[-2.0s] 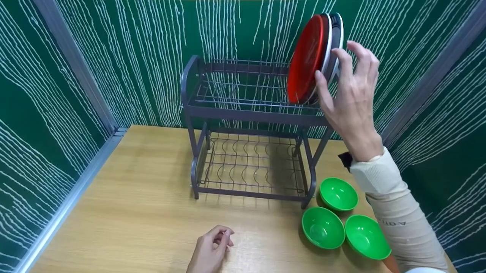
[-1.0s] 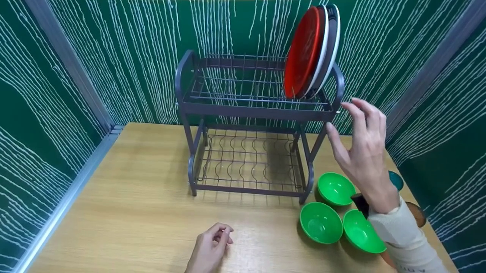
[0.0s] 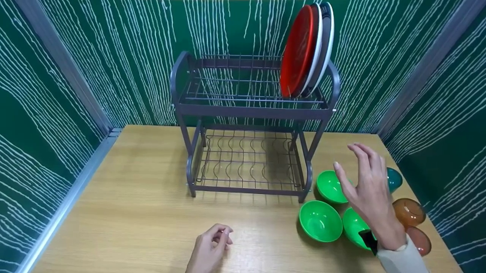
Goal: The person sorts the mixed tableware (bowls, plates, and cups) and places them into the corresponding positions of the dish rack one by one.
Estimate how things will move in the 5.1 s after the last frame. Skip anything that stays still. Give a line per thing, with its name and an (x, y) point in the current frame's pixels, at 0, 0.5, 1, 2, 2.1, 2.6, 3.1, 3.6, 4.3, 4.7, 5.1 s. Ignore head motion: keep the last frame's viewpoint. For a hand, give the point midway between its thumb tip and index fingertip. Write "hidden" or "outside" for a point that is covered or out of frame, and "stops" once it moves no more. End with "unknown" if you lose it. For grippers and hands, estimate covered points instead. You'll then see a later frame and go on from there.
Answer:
translucent pink cup: (415, 242) (415, 242) (415, 242) (415, 242) (415, 242) (415, 242) (415, 242) (415, 242) (415, 242) (405, 244) (407, 253)
right hand: (352, 156) (348, 170) (344, 176) (322, 196) (321, 198) (322, 204) (343, 205) (370, 212) (406, 219) (413, 227) (416, 234)

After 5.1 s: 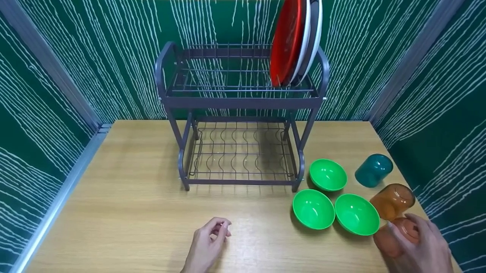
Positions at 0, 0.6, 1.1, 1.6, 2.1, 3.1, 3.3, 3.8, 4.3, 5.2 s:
translucent pink cup: (396, 237) (395, 251) (383, 254) (361, 253) (341, 246) (316, 245) (313, 244) (303, 239) (294, 237) (291, 232)
left hand: (239, 223) (240, 223) (241, 224) (242, 225) (243, 224) (269, 231) (274, 230) (286, 231) (297, 234) (301, 229)
right hand: (406, 217) (405, 230) (392, 235) (370, 231) (348, 225) (319, 223) (314, 222) (302, 222) (296, 221) (290, 217)

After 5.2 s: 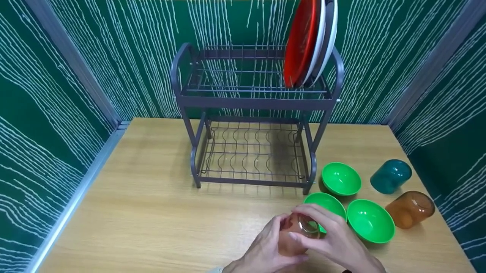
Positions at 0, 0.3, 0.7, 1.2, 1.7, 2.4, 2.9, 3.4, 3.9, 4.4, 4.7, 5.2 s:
translucent pink cup: (298, 234) (295, 231) (286, 220) (273, 206) (263, 189) (249, 171) (239, 158) (231, 146) (229, 136) (227, 127) (227, 125) (226, 120)
left hand: (310, 233) (307, 231) (298, 219) (286, 204) (275, 189) (261, 170) (252, 157) (243, 145) (241, 135) (238, 126) (238, 123) (236, 120)
right hand: (299, 220) (301, 215) (307, 207) (309, 207) (307, 211) (300, 220) (298, 222) (297, 226) (296, 228) (295, 231) stops

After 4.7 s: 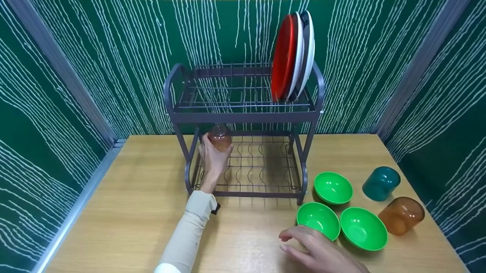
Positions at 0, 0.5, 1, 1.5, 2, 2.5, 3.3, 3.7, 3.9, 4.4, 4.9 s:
left hand: (230, 137) (229, 134) (229, 133) (226, 130) (224, 130) (224, 132) (225, 135) (230, 140) (235, 147) (247, 164) (262, 178)
right hand: (288, 242) (288, 244) (289, 248) (288, 249) (287, 249) (287, 247) (288, 237) (290, 236) (290, 236) (291, 235) (296, 233)

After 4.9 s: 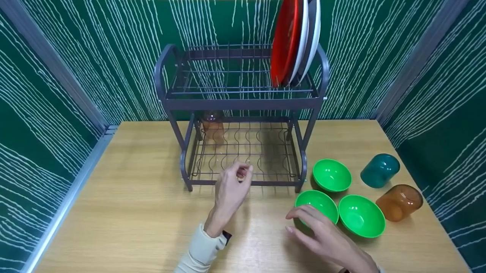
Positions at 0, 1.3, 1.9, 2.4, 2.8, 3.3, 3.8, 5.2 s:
translucent amber cup: (399, 202) (399, 202) (399, 202) (399, 202) (398, 202) (402, 211) (405, 231) (367, 261)
left hand: (261, 167) (298, 208) (307, 231) (318, 252) (319, 257) (320, 258) (319, 258) (321, 253)
right hand: (296, 222) (378, 196) (409, 189) (414, 186) (411, 187) (414, 193) (414, 214) (372, 248)

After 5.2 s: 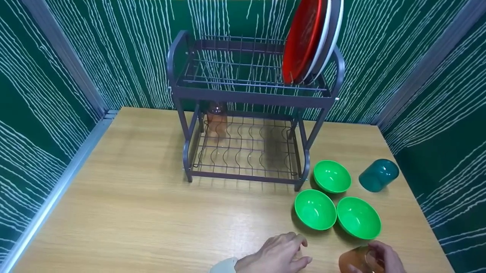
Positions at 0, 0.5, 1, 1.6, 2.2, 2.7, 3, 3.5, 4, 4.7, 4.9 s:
translucent amber cup: (361, 262) (338, 258) (318, 252) (313, 242) (309, 236) (304, 232) (300, 224) (291, 211) (282, 197) (270, 175) (266, 166)
left hand: (317, 251) (319, 249) (323, 248) (322, 243) (318, 238) (312, 232) (308, 225) (301, 211) (294, 195) (283, 172) (280, 165)
right hand: (366, 250) (343, 246) (322, 239) (311, 231) (308, 225) (313, 222) (314, 220) (312, 221) (308, 229) (304, 233) (303, 234)

